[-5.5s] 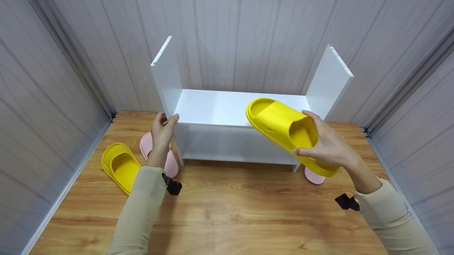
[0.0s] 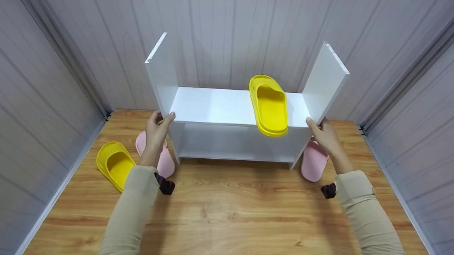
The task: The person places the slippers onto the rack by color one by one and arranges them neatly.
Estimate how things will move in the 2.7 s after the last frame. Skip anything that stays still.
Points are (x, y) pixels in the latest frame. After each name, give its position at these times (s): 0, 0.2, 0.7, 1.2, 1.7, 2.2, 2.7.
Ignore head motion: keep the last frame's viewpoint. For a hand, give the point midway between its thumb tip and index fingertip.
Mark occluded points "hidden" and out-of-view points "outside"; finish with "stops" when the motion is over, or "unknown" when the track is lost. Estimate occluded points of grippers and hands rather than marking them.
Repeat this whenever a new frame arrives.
left hand: (169, 111) (157, 108) (101, 125) (100, 155) (108, 162) (113, 165) (116, 166)

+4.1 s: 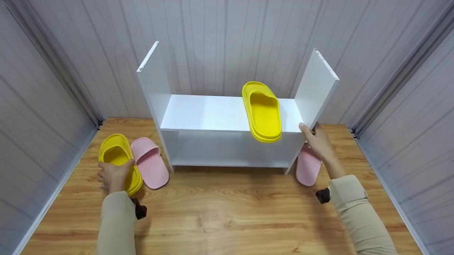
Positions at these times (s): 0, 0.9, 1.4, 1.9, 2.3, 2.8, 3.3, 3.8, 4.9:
yellow slipper: (119, 164) (139, 157) (140, 160) (138, 165) (135, 167) (129, 170) (128, 176) (130, 180) (146, 184)
left hand: (114, 161) (134, 152) (136, 154) (133, 160) (127, 163) (121, 166) (119, 172) (121, 175) (141, 179)

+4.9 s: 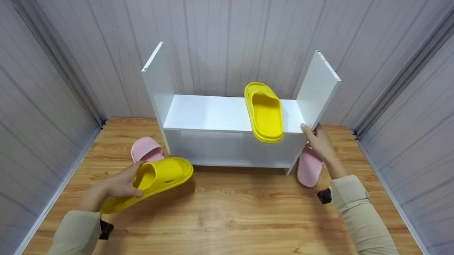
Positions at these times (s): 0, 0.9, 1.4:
yellow slipper: (149, 183) (193, 168) (204, 144)
left hand: (144, 177) (186, 164) (194, 141)

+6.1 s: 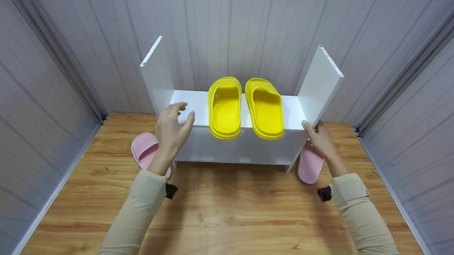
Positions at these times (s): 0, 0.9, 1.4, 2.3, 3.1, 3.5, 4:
pink slipper: (149, 156) (151, 157) (151, 157) (150, 156) (145, 156) (143, 157) (137, 161)
left hand: (188, 107) (148, 166) (155, 168) (151, 168) (139, 167) (132, 167) (123, 171)

